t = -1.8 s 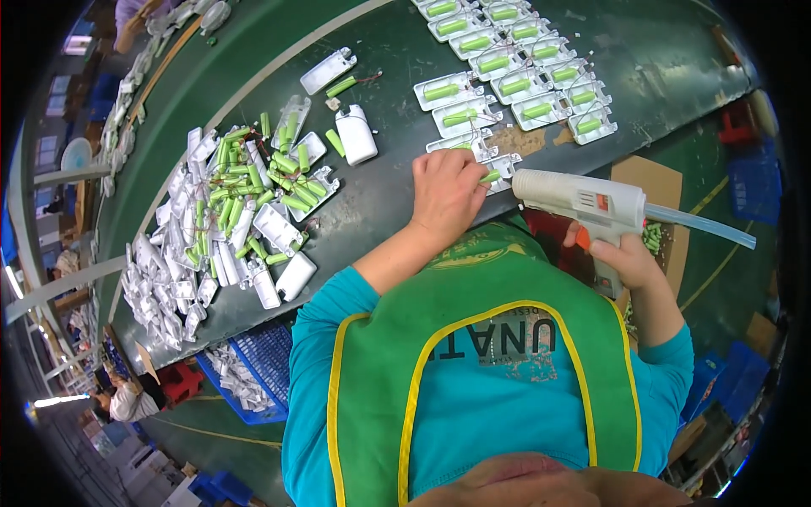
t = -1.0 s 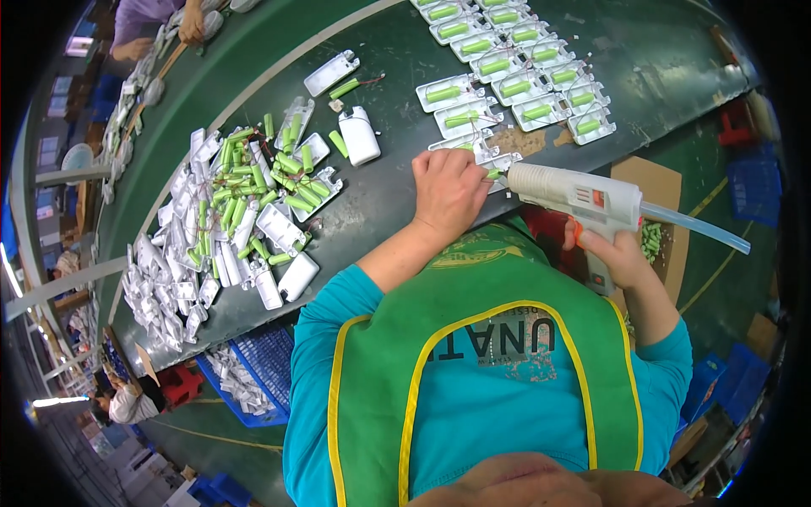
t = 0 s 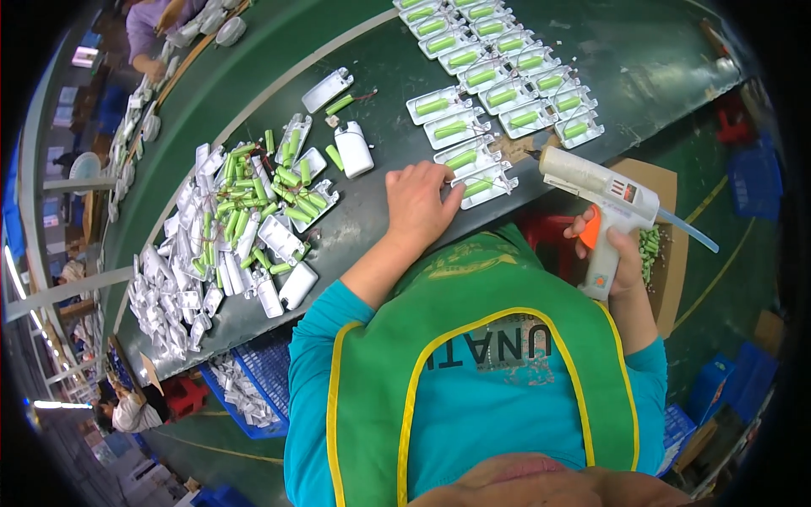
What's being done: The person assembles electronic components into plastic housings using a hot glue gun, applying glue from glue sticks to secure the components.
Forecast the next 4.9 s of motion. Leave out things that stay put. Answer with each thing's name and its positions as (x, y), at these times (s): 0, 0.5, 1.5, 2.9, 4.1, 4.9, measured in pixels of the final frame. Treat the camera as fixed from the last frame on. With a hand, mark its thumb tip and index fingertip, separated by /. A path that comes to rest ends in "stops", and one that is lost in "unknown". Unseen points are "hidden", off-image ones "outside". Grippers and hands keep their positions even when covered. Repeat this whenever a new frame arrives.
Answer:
white hot glue gun: (610, 194) (620, 198) (637, 191) (622, 171) (645, 175) (657, 147)
white plastic housing with battery: (484, 188) (491, 187) (559, 167) stops
white plastic housing with battery: (466, 158) (477, 158) (550, 140) stops
white plastic housing with battery: (455, 129) (455, 129) (455, 129) (455, 129) (459, 130) (379, 68)
white plastic housing with battery: (437, 105) (437, 105) (437, 105) (437, 105) (438, 104) (362, 50)
left hand: (457, 188)/(449, 180) (460, 187)/(450, 182) (531, 161)/(522, 159) (515, 151)/(525, 139) (431, 132)/(418, 127) (353, 74)/(348, 73)
right hand: (615, 231)/(588, 215) (619, 235)/(595, 215) (634, 224)/(620, 200) (613, 198)/(603, 175) (636, 198)/(628, 175) (649, 180)/(640, 153)

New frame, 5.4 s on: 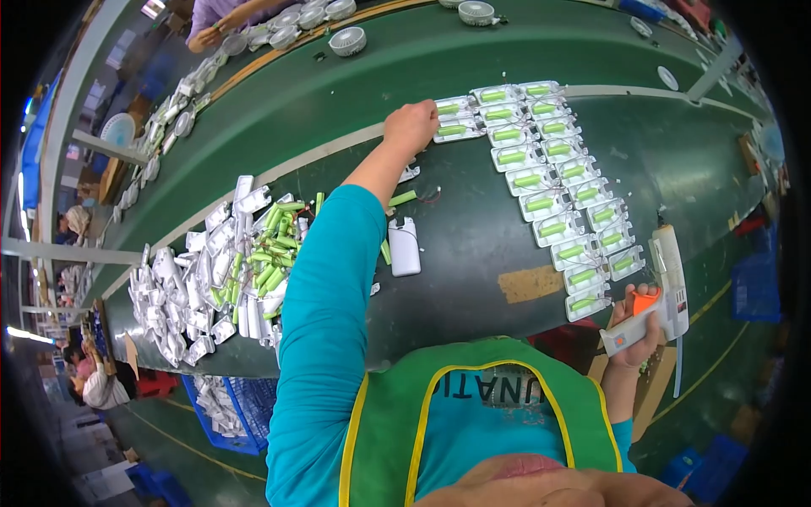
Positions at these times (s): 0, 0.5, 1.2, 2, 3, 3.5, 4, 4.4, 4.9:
white hot glue gun: (668, 286) (675, 287) (638, 271) (623, 260) (538, 210) (533, 215) (533, 212) (541, 217) (536, 207)
white plastic housing: (408, 172) (391, 174) (446, 212) stops
white plastic housing: (404, 247) (404, 247) (402, 247) (431, 284) (423, 249) stops
green battery with wire: (402, 198) (402, 198) (402, 198) (402, 198) (428, 185) (419, 193) (430, 203) (460, 206) (460, 205)
left hand: (435, 120)/(430, 118) (401, 171)/(397, 145) (427, 264)/(406, 239) (415, 291)/(424, 275) (435, 190)/(428, 179) (429, 203)/(420, 190) (440, 211)/(426, 201) (460, 211)/(456, 204) (458, 208)/(452, 204)
right hand: (653, 315)/(652, 290) (658, 315)/(657, 288) (621, 309)/(614, 278) (611, 297)/(601, 267) (544, 251)/(527, 229) (536, 246)/(522, 236) (530, 250)/(527, 241) (542, 252)/(532, 238) (534, 241)/(526, 234)

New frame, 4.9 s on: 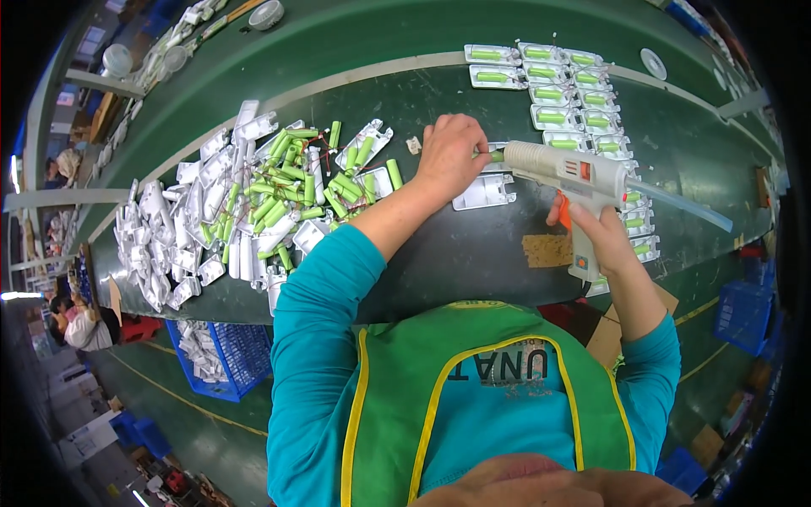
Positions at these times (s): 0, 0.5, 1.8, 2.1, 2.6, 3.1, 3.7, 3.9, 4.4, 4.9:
white hot glue gun: (575, 174) (582, 186) (561, 199) (571, 204) (581, 211) (581, 207) (583, 216) (589, 210) (601, 215) (604, 224)
white plastic housing: (485, 191) (485, 191) (485, 191) (485, 191) (485, 191) (485, 191) (509, 178) (513, 123) stops
green battery with wire: (365, 150) (365, 150) (375, 144) (416, 143) (493, 175) (495, 174) (499, 176) (510, 124) stops
white plastic housing: (367, 143) (367, 143) (367, 143) (367, 143) (367, 143) (367, 143) (367, 143) (367, 143) (374, 141) (396, 127)
left hand: (485, 158)/(480, 154) (483, 183)/(480, 167) (371, 156)/(360, 146) (416, 155)/(407, 138) (485, 180)/(485, 168) (488, 176)/(484, 172) (488, 188)/(490, 179) (485, 229)/(486, 219) (381, 160)/(375, 143) (392, 136)/(387, 129)
right hand: (571, 208)/(559, 199) (575, 225)/(564, 213) (557, 236)/(550, 222) (562, 242)/(559, 226) (574, 251)/(563, 228) (572, 242)/(562, 223) (571, 252)/(565, 239) (580, 249)/(568, 229) (593, 255)/(579, 229) (593, 269)/(582, 236)

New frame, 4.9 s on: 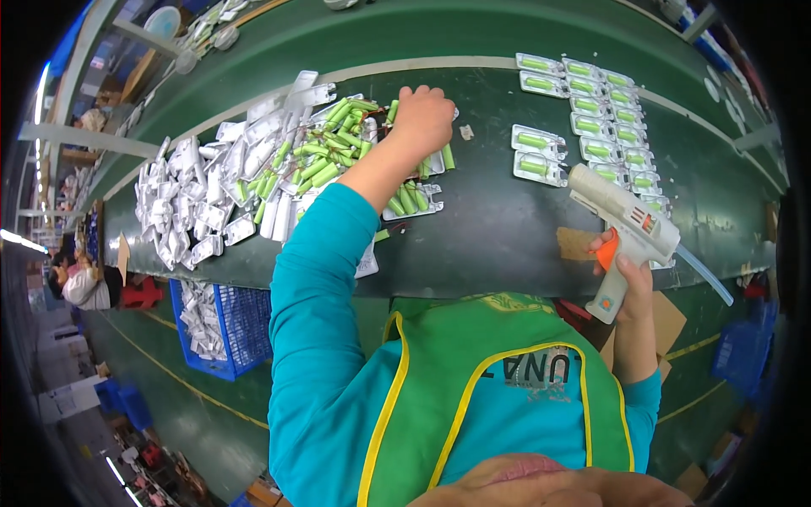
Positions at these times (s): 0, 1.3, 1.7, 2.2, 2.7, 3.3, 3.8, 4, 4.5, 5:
white hot glue gun: (631, 218) (651, 217) (651, 214) (655, 220) (653, 208) (653, 223) (658, 230) (660, 232) (659, 231) (661, 239)
white plastic housing: (537, 142) (537, 142) (545, 105) (551, 101) stops
green battery with wire: (532, 141) (532, 141) (540, 103) (550, 100) stops
white plastic housing: (451, 114) (579, 148) (558, 146) stops
white plastic housing: hidden hidden hidden hidden (373, 241) (548, 238) (570, 228) (541, 169) (561, 224) (566, 175)
white plastic housing: (367, 262) hidden hidden hidden (354, 263) (510, 246) stops
white plastic housing: hidden hidden hidden hidden (361, 206) (488, 205) (508, 195) stops
left hand: (444, 124)/(440, 117) (557, 165)/(565, 155) (516, 101)/(515, 89) (495, 123)/(501, 96) (370, 263)/(344, 230) (502, 244)/(507, 214) (549, 227)/(556, 223) (524, 176)/(531, 169) (542, 233)/(550, 226) (553, 190)/(558, 171)
right hand: (621, 257)/(610, 230) (642, 248)/(628, 225) (642, 245)/(628, 223) (648, 256)/(632, 227) (652, 248)/(638, 218) (647, 261)/(630, 232) (648, 265)/(633, 239) (649, 266)/(635, 240) stops

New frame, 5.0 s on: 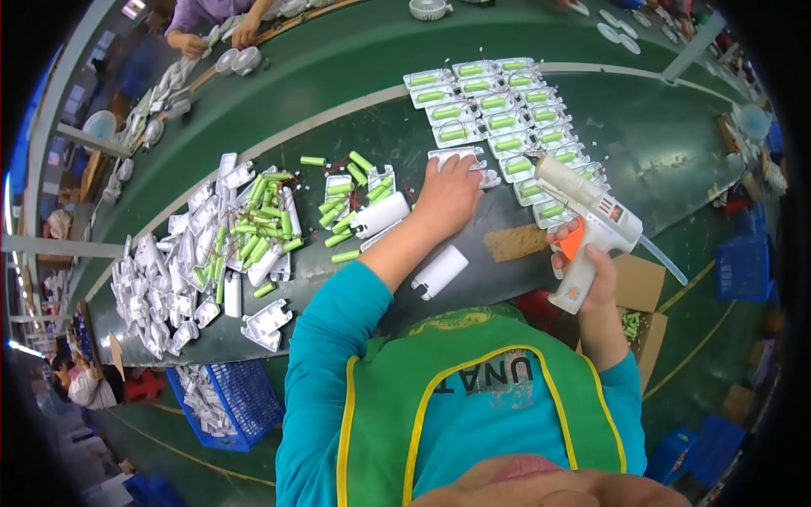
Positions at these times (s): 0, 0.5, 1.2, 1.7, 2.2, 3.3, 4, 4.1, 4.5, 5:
white hot glue gun: (596, 209) (597, 207) (598, 204) (545, 153) (516, 151) (543, 161) (537, 154) (537, 157) (548, 158) (540, 179)
white plastic housing: (440, 271) (440, 271) (480, 217) (490, 201) stops
green battery with wire: (360, 161) (360, 161) (360, 161) (360, 161) (366, 166) (463, 151) (464, 154) (462, 153) stops
green battery with wire: (312, 161) (312, 161) (312, 161) (312, 161) (312, 161) (312, 161) (312, 161) (312, 161) (323, 145) (337, 126)
left hand: (476, 198)/(476, 178) (477, 240)/(476, 216) (468, 234)/(464, 217) (469, 216)/(463, 201) (356, 164)/(366, 160) (460, 159)/(457, 151) (457, 158)/(455, 155) (456, 159)/(454, 155) (346, 149)/(359, 141) (336, 146)/(330, 138)

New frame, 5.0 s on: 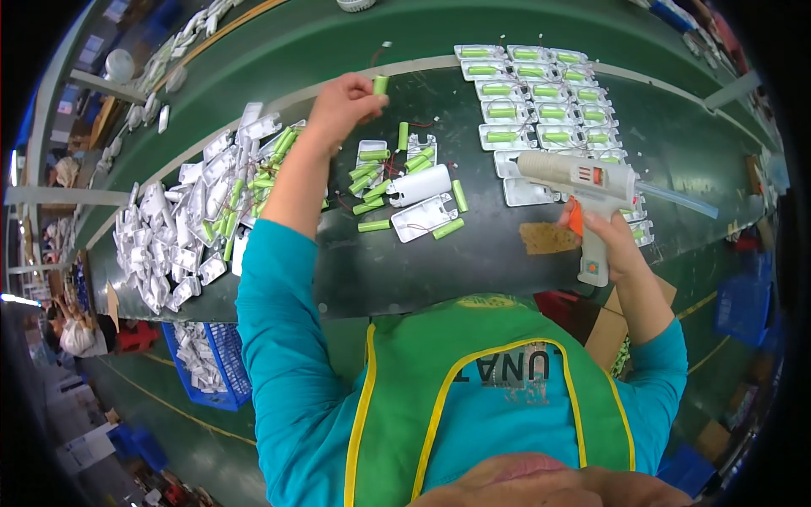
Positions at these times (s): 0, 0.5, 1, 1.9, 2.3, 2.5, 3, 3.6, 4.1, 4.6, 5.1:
white hot glue gun: (587, 179) (591, 187) (601, 191) (606, 195) (601, 204) (589, 214) (598, 223) (605, 219) (605, 226) (623, 217) (631, 219)
green battery with wire: (380, 86) (515, 158) (524, 163) (517, 162) stops
green battery with wire: (403, 136) (403, 136) (403, 136) (416, 129) (421, 127) (423, 128) (516, 169) (531, 189) (530, 189) (527, 188) (519, 189)
left hand: (376, 107)/(370, 98) (504, 168)/(500, 154) (512, 168)/(511, 160) (439, 127)/(425, 120) (414, 135)/(407, 127) (414, 137)/(412, 127) (500, 173)/(506, 162) (520, 195)/(521, 188) (520, 195)/(518, 188) (519, 189)/(518, 179) (488, 138)/(492, 129)
right hand: (587, 213)/(572, 200) (581, 220)/(576, 220) (597, 223)/(583, 208) (601, 230)/(586, 213) (601, 241)/(586, 219) (588, 249)/(576, 234) (588, 257)/(585, 246) (601, 257)/(589, 236) (597, 258)/(589, 247) (620, 255)/(603, 228) (625, 255)/(608, 230)

